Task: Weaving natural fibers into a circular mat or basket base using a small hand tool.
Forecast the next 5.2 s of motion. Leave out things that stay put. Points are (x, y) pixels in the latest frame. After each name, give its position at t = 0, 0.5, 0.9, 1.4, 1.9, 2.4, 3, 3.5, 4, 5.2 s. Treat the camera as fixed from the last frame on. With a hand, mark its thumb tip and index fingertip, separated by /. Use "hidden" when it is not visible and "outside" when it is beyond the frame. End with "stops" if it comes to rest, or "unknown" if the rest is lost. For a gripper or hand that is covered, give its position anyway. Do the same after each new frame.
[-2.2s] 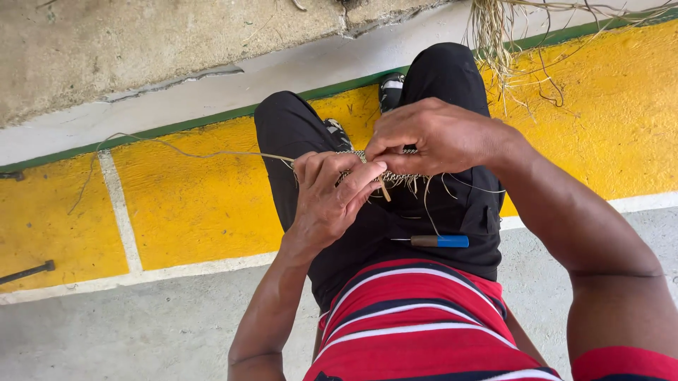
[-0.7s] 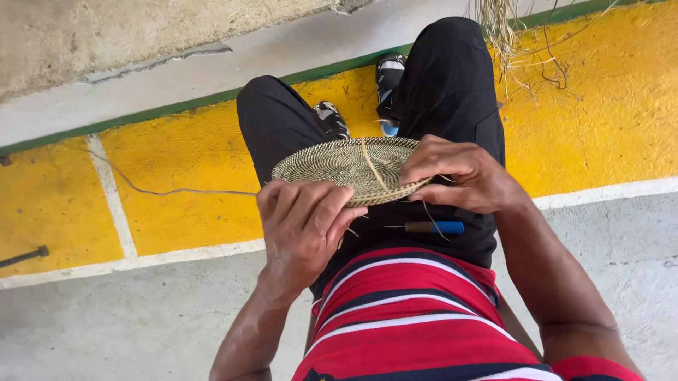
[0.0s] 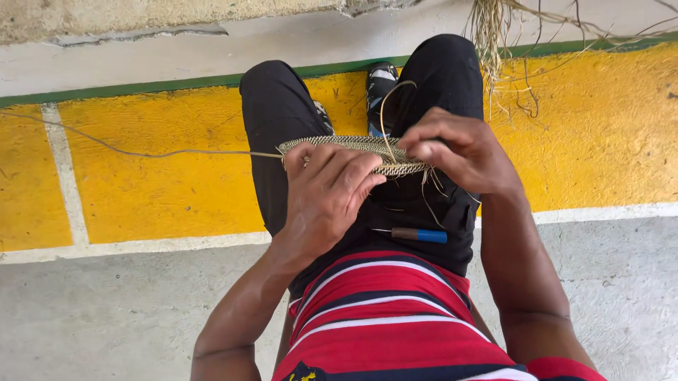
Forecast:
round woven fiber mat: (358, 153) (362, 139) (364, 140) (363, 139) (361, 140) (365, 150) (371, 142) (376, 137) (359, 140) (363, 144)
left hand: (384, 181)/(377, 159) (364, 143)/(397, 114) (373, 139)/(398, 112) (373, 138)/(396, 111) (373, 140)/(396, 111) (375, 147)/(376, 122) (372, 135)/(373, 127) (366, 130)/(369, 123) (369, 150)/(382, 123) (376, 149)/(391, 121)
right hand: (414, 153)/(405, 145) (433, 182)/(427, 178) (410, 140)/(422, 132) (412, 128)/(424, 122) (398, 134)/(416, 133) (408, 112)/(399, 100) (389, 118)/(371, 101) (334, 50)/(362, 59) (405, 162)/(404, 151) (394, 144)/(401, 133)

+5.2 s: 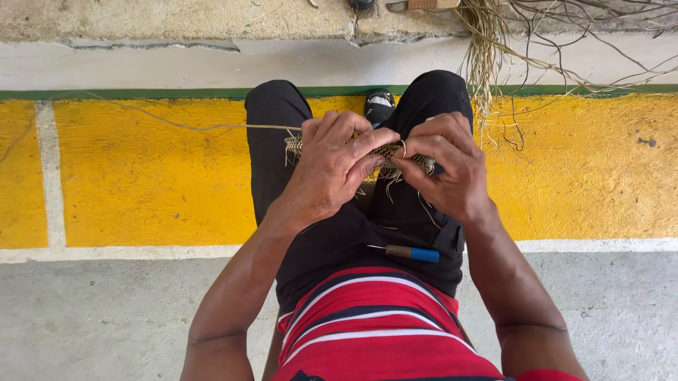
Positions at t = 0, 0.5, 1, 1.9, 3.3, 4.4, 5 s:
left hand: (379, 162)/(396, 137) (377, 161)/(398, 141) (386, 134)/(388, 127) (376, 137)/(394, 124) (383, 141)/(395, 126) (377, 131)/(391, 123) (377, 132)/(392, 116)
right hand: (395, 159)/(404, 149) (396, 136)/(385, 128) (392, 84)/(414, 99) (411, 150)/(401, 133) (414, 72)/(402, 74) (403, 142)/(398, 129) (404, 136)/(408, 133)

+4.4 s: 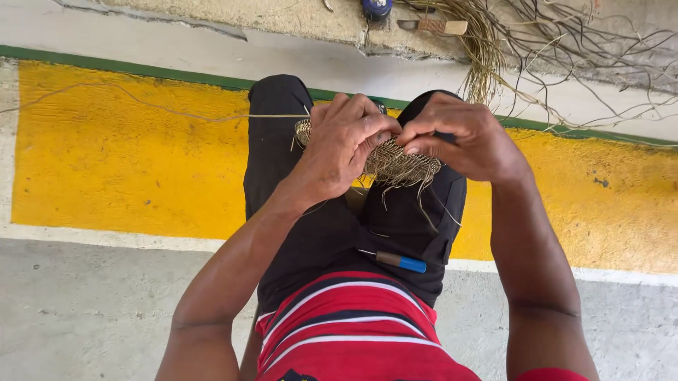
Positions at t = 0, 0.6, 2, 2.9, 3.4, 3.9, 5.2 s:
round woven fiber mat: (376, 153) (374, 153) (377, 164) (381, 170) (374, 172) (363, 179) (348, 178)
left hand: (382, 137)/(397, 131) (381, 138)/(399, 124) (367, 163)/(401, 153) (383, 166)/(378, 161) (368, 216)/(366, 195) (374, 217)/(372, 201) (360, 212)/(331, 198)
right hand: (408, 150)/(404, 137) (408, 145)/(413, 142) (398, 150)/(387, 140) (385, 142)/(409, 147) (400, 223)/(400, 198) (395, 212)/(400, 203) (398, 218)/(388, 206)

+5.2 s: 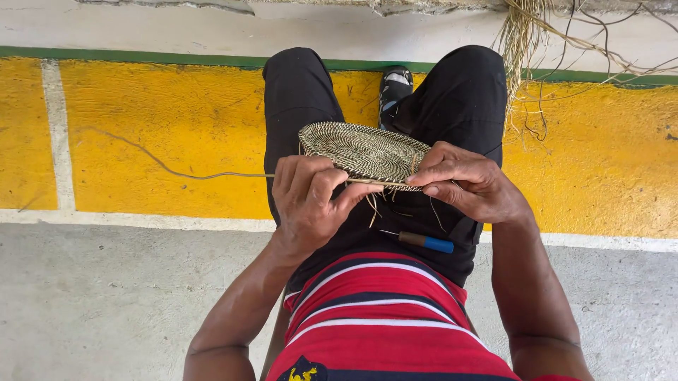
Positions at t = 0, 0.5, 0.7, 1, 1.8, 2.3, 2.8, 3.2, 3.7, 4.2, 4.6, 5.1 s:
round woven fiber mat: (366, 155) (376, 151) (374, 150) (389, 155) (392, 149) (391, 142) (393, 136) (397, 138) (399, 135) (398, 137) (402, 100) (396, 120)
awl with blue and brown handle: (423, 241) (423, 241) (423, 241) (423, 241) (423, 241) (423, 241) (423, 241) (423, 241) (423, 241) (423, 241) (406, 229) (427, 186)
left hand: (381, 191)/(345, 181) (389, 186)/(388, 172) (392, 176)/(391, 164) (397, 155)/(403, 148) (395, 146)/(421, 130) (396, 134)/(433, 113) (405, 137)/(409, 113) (436, 141)/(450, 107) (402, 126)/(428, 108) (420, 139)/(423, 70) (399, 106)/(389, 70) (386, 136)/(381, 109)
right hand: (425, 193)/(412, 182) (421, 186)/(422, 172) (425, 183)/(425, 169) (418, 137)/(415, 136) (446, 148)/(430, 137) (428, 134)/(421, 119) (428, 131)/(420, 120) (428, 121)/(420, 110) (424, 118)/(415, 109) (423, 125)/(417, 108) (409, 241)/(406, 227) (408, 191)/(424, 144)

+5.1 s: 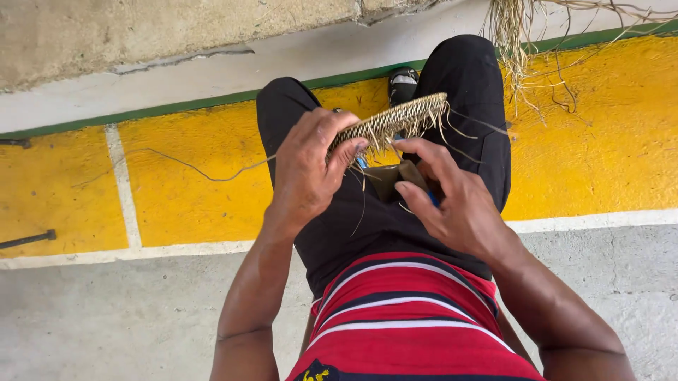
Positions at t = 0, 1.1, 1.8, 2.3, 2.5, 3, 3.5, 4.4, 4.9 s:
round woven fiber mat: (376, 127) (380, 133) (377, 127) (374, 126) (364, 154) (369, 181) (365, 173) (362, 168) (357, 164)
awl with blue and brown handle: (417, 182) (416, 176) (410, 175) (404, 176) (364, 220) (339, 112) (320, 89) stops
small wooden-handled knife: hidden hidden hidden hidden hidden hidden hidden (431, 131) (454, 117)
thin pale fiber strand: hidden hidden hidden hidden hidden (455, 128) (459, 113) (447, 90) (412, 111)
left hand: (365, 142)/(355, 120) (374, 159)/(368, 132) (370, 164)/(368, 139) (362, 165)/(356, 143) (326, 172)/(316, 150) (334, 142)/(325, 127) (434, 137)/(430, 123) (427, 119)/(424, 121) (407, 106)/(403, 109)
right hand: (399, 190)/(405, 143) (397, 180)/(396, 146) (391, 179)/(391, 151) (386, 189)/(386, 152) (536, 108)/(520, 105) outside unknown

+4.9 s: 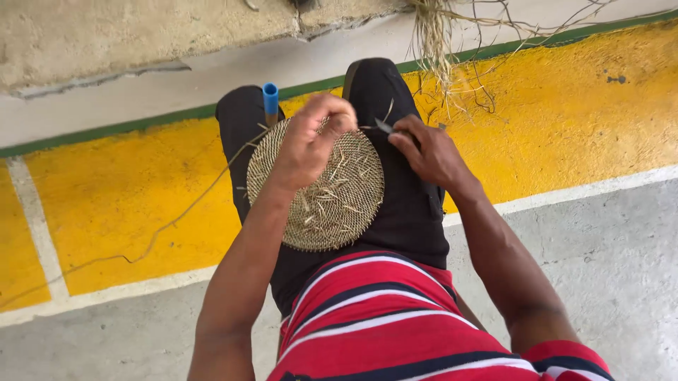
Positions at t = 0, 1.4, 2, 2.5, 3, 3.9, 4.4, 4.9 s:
small wooden-handled knife: (400, 131) (447, 216) (430, 177) (430, 156) (389, 158) (421, 139) (383, 167) (381, 174)
thin pale fiber strand: (362, 127) (289, 141) (376, 191) (376, 152) (371, 175) (367, 171) (364, 182) (366, 189)
left hand: (358, 122)/(354, 125) (145, 59)/(143, 61) (360, 201)/(357, 180) (366, 177)/(370, 184) (362, 188)/(369, 197) (351, 196)/(358, 203) (353, 197)/(359, 206) (357, 203)/(363, 212)
right hand: (391, 144)/(396, 135) (425, 221)/(436, 230) (400, 188)/(409, 212) (445, 142)/(408, 154) (389, 166)/(386, 151) (420, 140)/(414, 128) (383, 173)/(379, 159) (382, 179)/(379, 165)

